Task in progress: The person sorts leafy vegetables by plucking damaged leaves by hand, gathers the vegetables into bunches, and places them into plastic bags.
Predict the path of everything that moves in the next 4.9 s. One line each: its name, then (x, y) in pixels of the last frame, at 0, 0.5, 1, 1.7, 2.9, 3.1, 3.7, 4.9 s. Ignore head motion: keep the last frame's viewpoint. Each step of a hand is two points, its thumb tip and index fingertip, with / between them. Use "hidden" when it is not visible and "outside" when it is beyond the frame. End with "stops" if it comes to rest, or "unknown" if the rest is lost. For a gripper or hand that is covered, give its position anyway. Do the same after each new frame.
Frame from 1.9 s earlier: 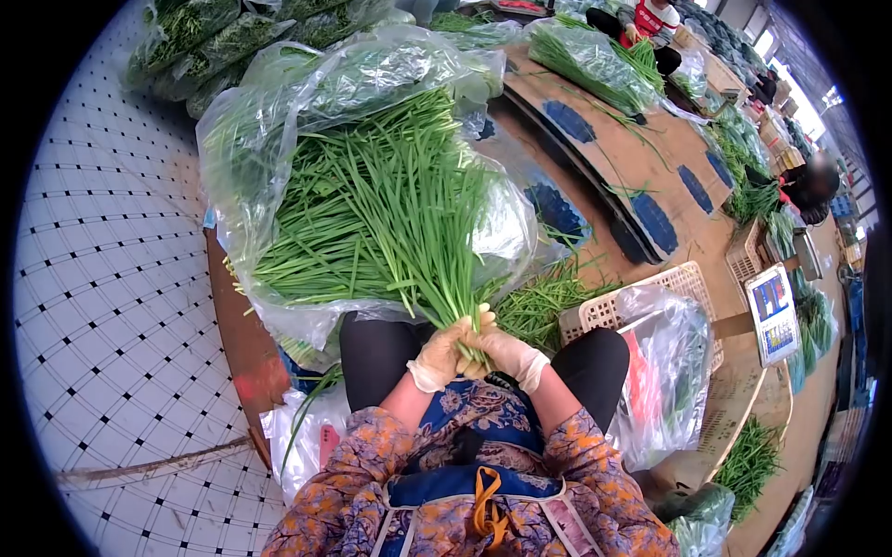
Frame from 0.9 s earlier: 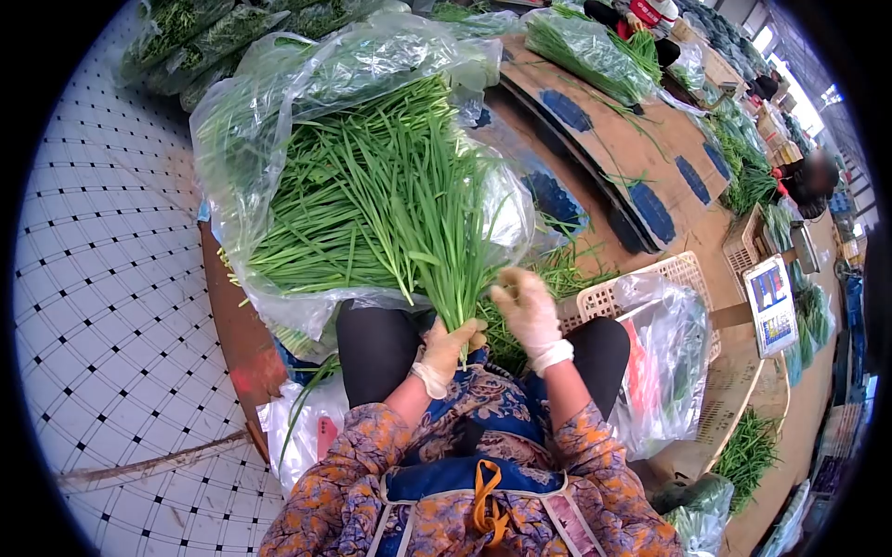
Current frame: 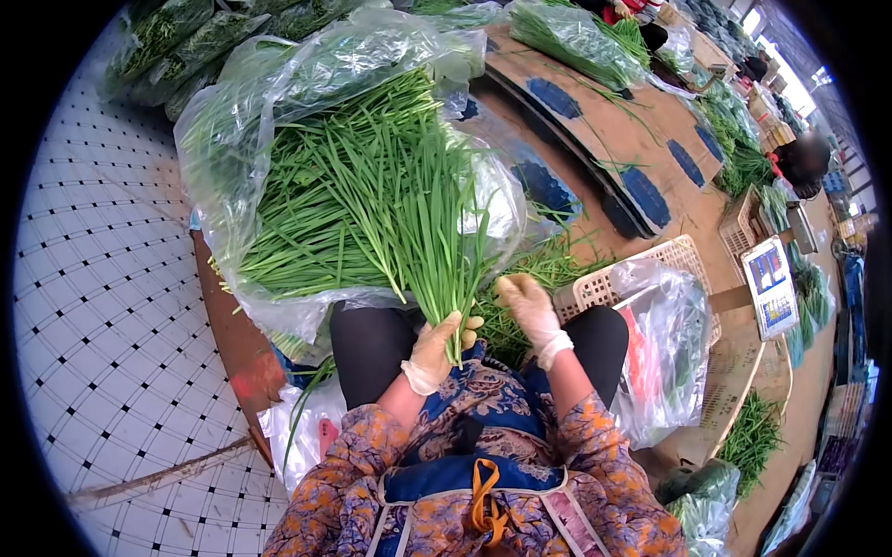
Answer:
left hand: (455, 313)/(467, 305) (454, 320)/(461, 314) (447, 316)/(458, 308) (447, 317)/(452, 308) (437, 318)/(464, 304) (444, 321)/(460, 312) (434, 315)/(463, 310) (443, 319)/(451, 313)
right hand: (501, 278)/(502, 281) (485, 285)/(484, 288) (482, 294)/(482, 301) (515, 272)/(507, 281) (496, 290)/(499, 290) (458, 303)/(457, 308) (471, 301)/(478, 311) (462, 285)/(464, 294)

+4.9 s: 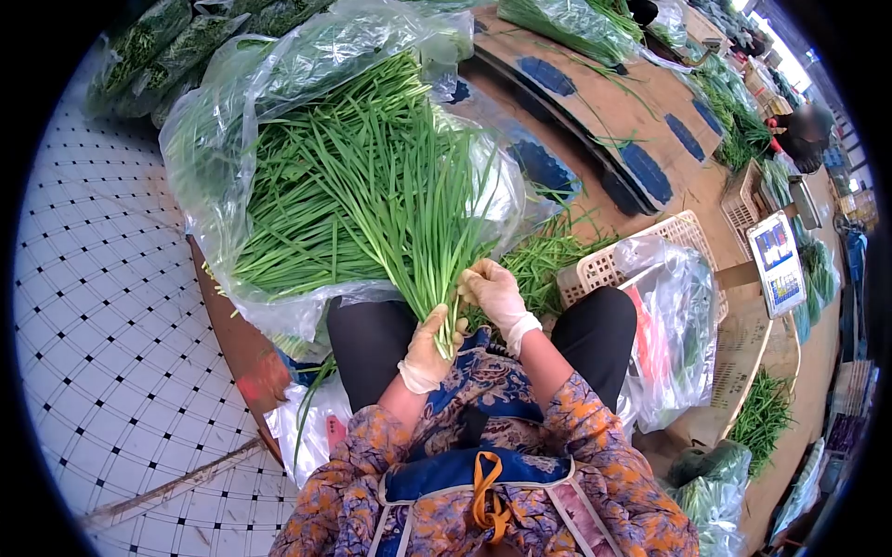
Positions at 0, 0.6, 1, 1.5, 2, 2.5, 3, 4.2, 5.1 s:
bunch of green chives: (429, 248) (431, 244) (433, 243) (434, 242) (525, 235) (472, 231) (451, 250) (487, 252) (566, 229)
left hand: (443, 308)/(452, 302) (453, 317)/(451, 304) (456, 314)/(454, 296) (451, 309)/(465, 298) (500, 335)/(490, 295) (497, 319)/(495, 315) (468, 308)/(477, 307) (500, 332)/(505, 326) (540, 263)/(541, 250)
right hand: (461, 272)/(463, 282) (440, 272)/(459, 268) (451, 308)/(458, 311) (488, 324)/(487, 326) (494, 280)/(492, 265) (494, 266)/(483, 267) (503, 285)/(496, 295) (499, 293)/(489, 282) (548, 287)/(551, 279)

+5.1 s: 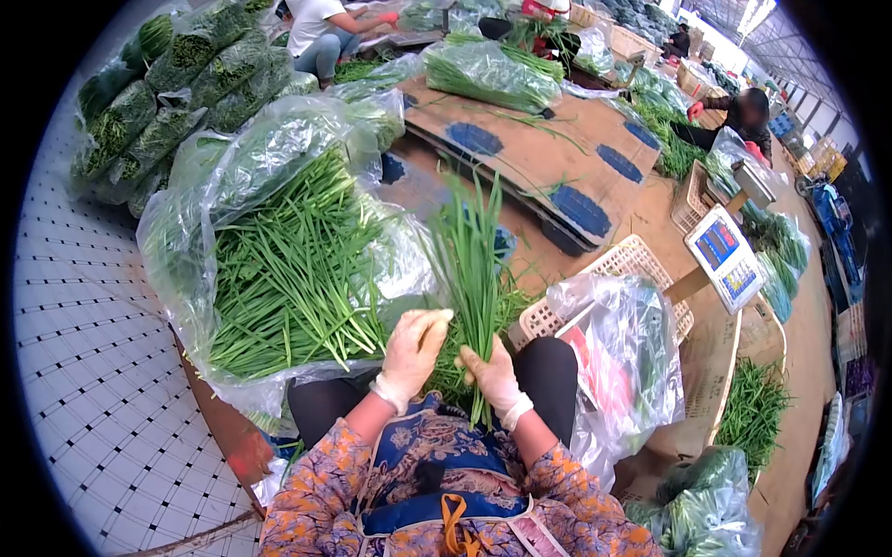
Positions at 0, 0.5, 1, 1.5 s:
bunch of green chives: (474, 292) (516, 264) (503, 294) (526, 301)
clear plastic bag with red label: (622, 359) (622, 359) (622, 359) (641, 327)
left hand: (443, 330)/(445, 318) (484, 309)/(478, 293) (572, 309)/(548, 262) (595, 266)/(593, 270)
right hand: (464, 349)/(469, 340) (537, 362)/(542, 326) (559, 370)/(567, 330) (607, 329)/(610, 305)

